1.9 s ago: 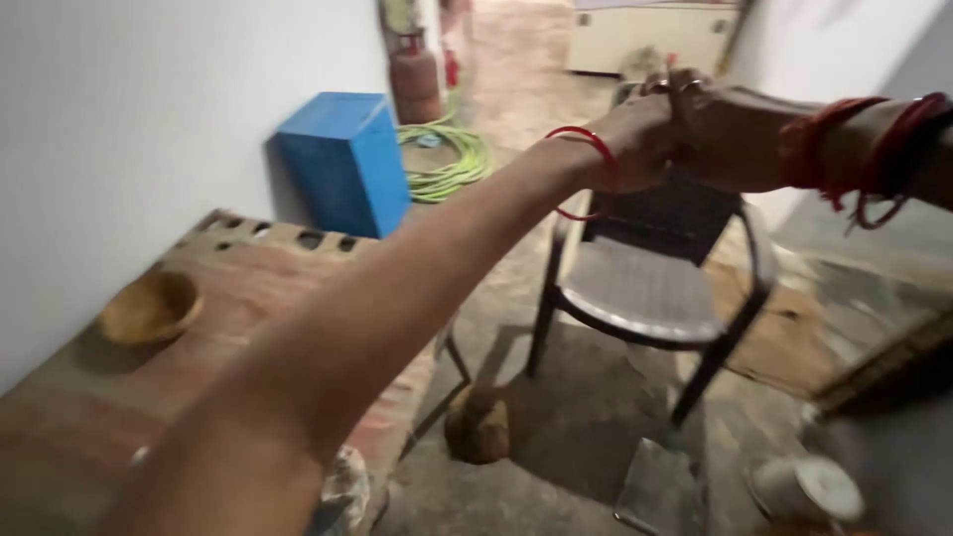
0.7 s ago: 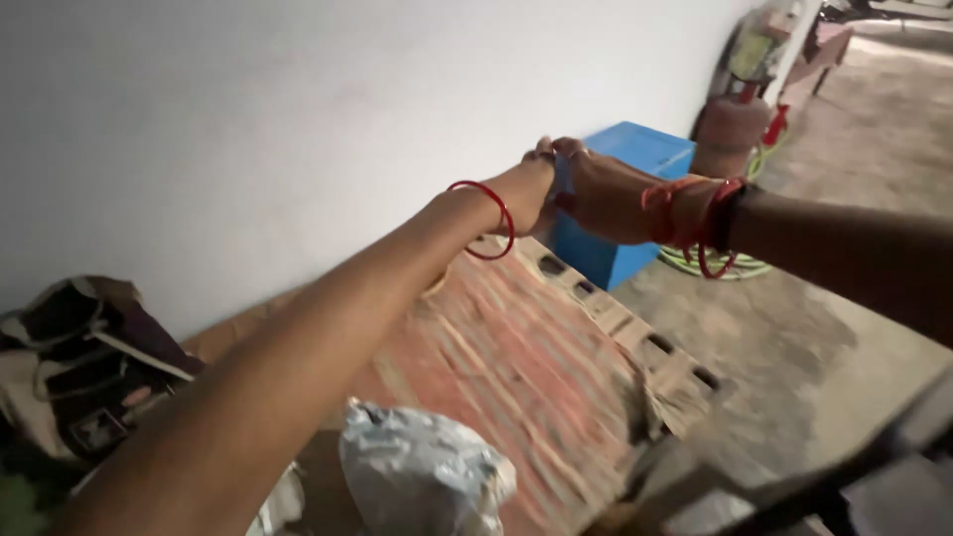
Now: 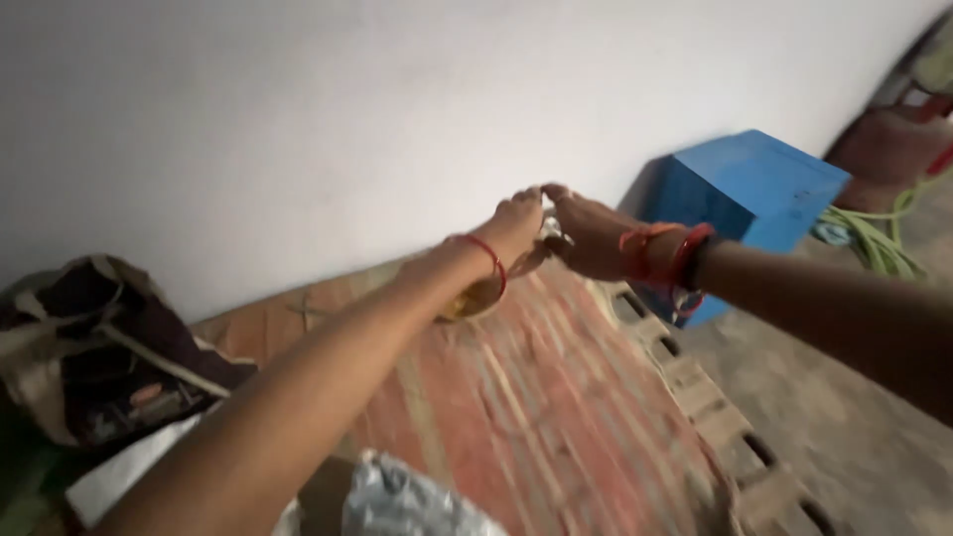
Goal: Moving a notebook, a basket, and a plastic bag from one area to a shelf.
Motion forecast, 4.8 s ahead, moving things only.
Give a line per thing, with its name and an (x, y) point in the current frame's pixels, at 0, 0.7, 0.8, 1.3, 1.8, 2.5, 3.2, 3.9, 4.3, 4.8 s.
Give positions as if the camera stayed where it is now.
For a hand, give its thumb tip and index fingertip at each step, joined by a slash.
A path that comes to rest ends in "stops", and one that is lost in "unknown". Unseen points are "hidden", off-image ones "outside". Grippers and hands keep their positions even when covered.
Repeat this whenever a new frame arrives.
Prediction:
round wicker basket: (471, 302) (471, 302) (471, 302) (471, 302) (468, 302) (514, 319) (507, 325) (602, 367) (706, 463) outside
left hand: (534, 242)/(530, 202) (514, 264)/(502, 240) (508, 274)/(500, 254) (489, 322)/(478, 284) (492, 359)/(490, 350) (512, 353)/(514, 348) (481, 375)/(498, 363) (561, 433)/(574, 428) (656, 517)/(678, 505) outside
right hand: (548, 239)/(542, 190) (527, 263)/(521, 232) (528, 273)/(520, 244) (523, 301)/(508, 284) (529, 330)/(514, 318) (548, 341)/(548, 345) (549, 362)/(539, 365) (668, 437)/(648, 437) outside outside

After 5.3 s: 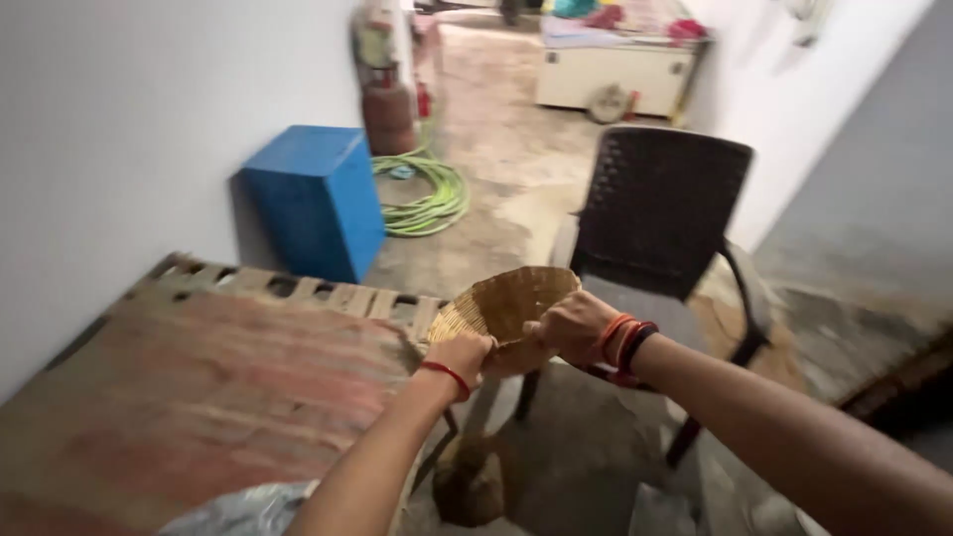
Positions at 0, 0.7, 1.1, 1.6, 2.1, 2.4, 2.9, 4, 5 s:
round wicker basket: (502, 317) (729, 375) outside outside hidden hidden hidden hidden hidden
left hand: (476, 367)/(484, 356) (652, 399)/(657, 385) (844, 455)/(846, 442) outside unknown
right hand: (545, 333)/(555, 335) (782, 427)/(774, 416) outside outside unknown

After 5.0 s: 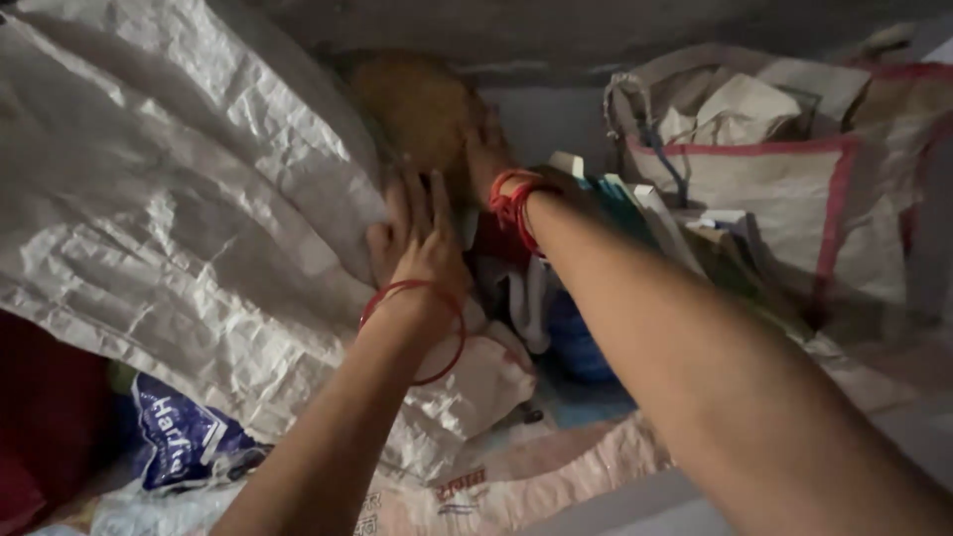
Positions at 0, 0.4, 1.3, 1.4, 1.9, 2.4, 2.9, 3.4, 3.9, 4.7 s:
round wicker basket: (411, 122) (429, 135) (411, 147) (411, 147) hidden hidden hidden hidden hidden hidden
left hand: (447, 251)/(427, 173) (448, 258)/(435, 186) (521, 233)/(467, 121) (542, 228)/(491, 124) (388, 396)/(375, 250) outside unknown
right hand: (467, 137)/(481, 106) (481, 197)/(465, 115) (517, 216)/(486, 166) (524, 218)/(496, 168) (416, 395)/(396, 273) outside unknown

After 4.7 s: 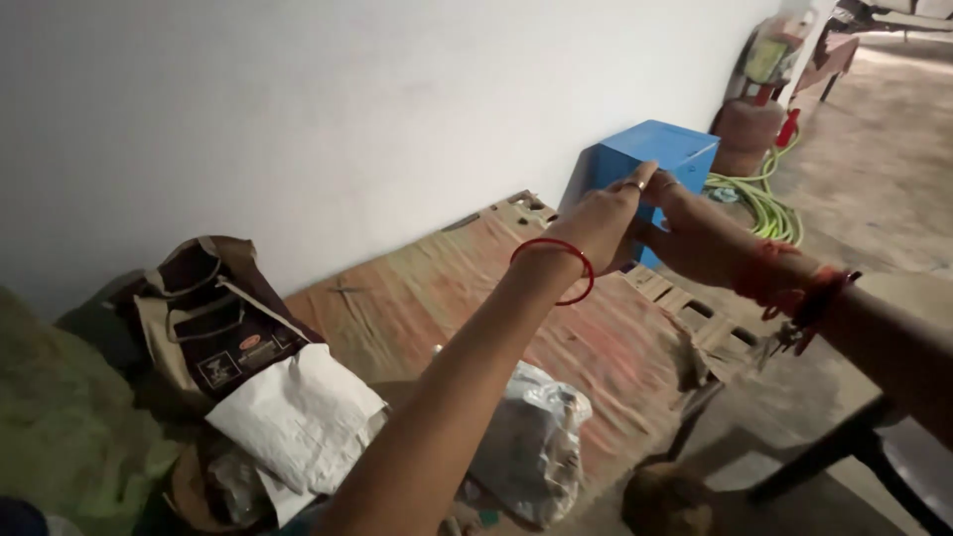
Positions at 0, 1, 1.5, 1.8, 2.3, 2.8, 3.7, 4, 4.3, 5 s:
filled grey-white plastic bag: (529, 442) (529, 442) (529, 442) (518, 442) (511, 451) (512, 461) (513, 336) (533, 385) (539, 421) (549, 417)
left hand: (620, 235)/(652, 155) (527, 287)/(525, 240) (506, 339)/(507, 302) (512, 393)/(510, 381) (503, 428)/(508, 415) (510, 429)/(521, 416) (503, 348)/(482, 288) (510, 411)/(511, 380) (522, 433)/(520, 417) (520, 409)/(522, 400)
right hand: (630, 229)/(623, 194) (523, 276)/(517, 259) (507, 337)/(501, 322) (521, 400)/(527, 370) (537, 450)/(557, 419) (530, 440)/(556, 428) (540, 337)/(527, 332) (564, 378)/(554, 368) (568, 435)/(542, 373) (573, 385)/(553, 364)

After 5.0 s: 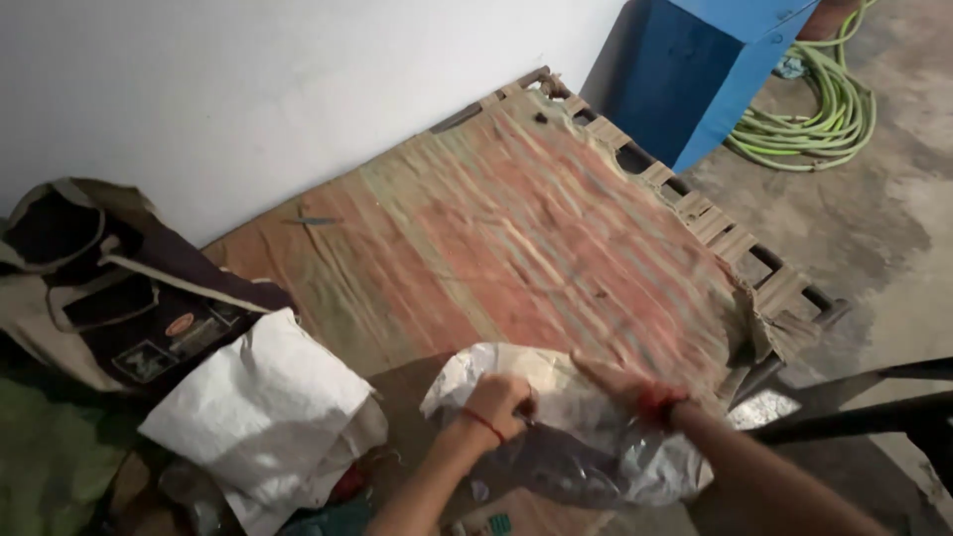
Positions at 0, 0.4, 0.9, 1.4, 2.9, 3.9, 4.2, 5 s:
filled grey-white plastic bag: (566, 427) (584, 396) (603, 376) (573, 377) (624, 527) (618, 526) outside (609, 509)
left hand: (529, 420)/(531, 407) (508, 392)/(511, 300) (523, 330)/(521, 303) (531, 326)/(485, 268) (565, 454)/(494, 392) (482, 472)/(482, 452) (500, 525)/(495, 460) (545, 417)/(528, 393)
right hand: (600, 385)/(575, 355) (574, 337)/(580, 318) (586, 326)/(597, 296) (552, 244)/(560, 253) (643, 453)/(646, 440) (686, 461)/(701, 437) (702, 497)/(731, 492) outside/(613, 486)

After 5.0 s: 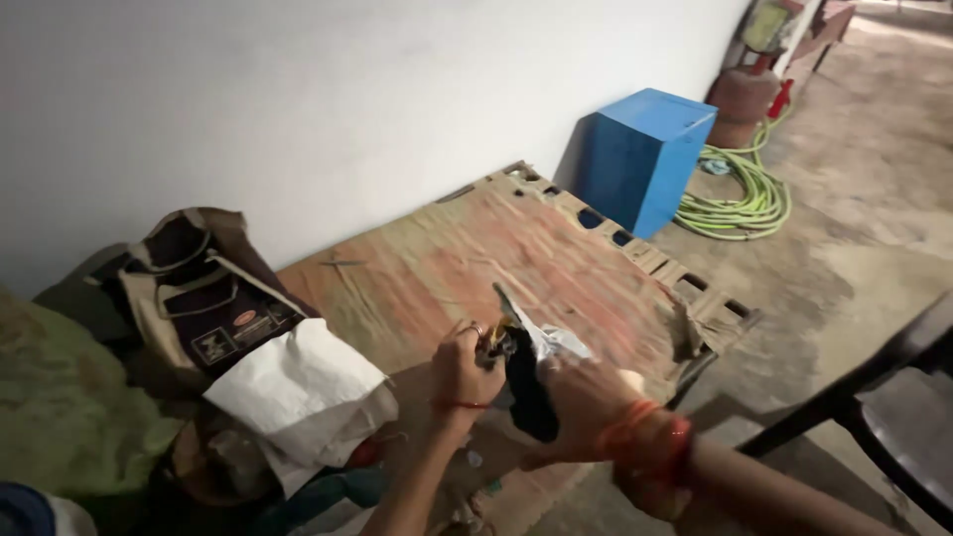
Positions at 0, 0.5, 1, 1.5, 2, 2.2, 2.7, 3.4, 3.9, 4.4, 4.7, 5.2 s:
filled grey-white plastic bag: (539, 380) (555, 403) (542, 396) (527, 369) (518, 339) (518, 341) (524, 345) (503, 377) (518, 357) (507, 365) (503, 384) (499, 388)
left hand: (502, 352)/(490, 336) (518, 381)/(541, 340) (539, 423)/(559, 343) (508, 343)/(513, 340) (504, 313)/(512, 294) (511, 299)/(518, 264) (481, 331)/(497, 283) (470, 365)/(471, 367) (492, 385)/(501, 316) (475, 359)/(483, 354) (475, 381)/(472, 376) (470, 401)/(476, 350)
right hand: (523, 434)/(551, 393) (565, 358)/(565, 355) (603, 380)/(579, 361) (540, 264)/(547, 257) (520, 330)/(515, 264) (537, 327)/(534, 299) (513, 303)/(524, 317) (516, 367)/(514, 343) (522, 337)/(544, 344) (505, 361)/(513, 326) (514, 383)/(514, 352) (513, 375)/(534, 376)

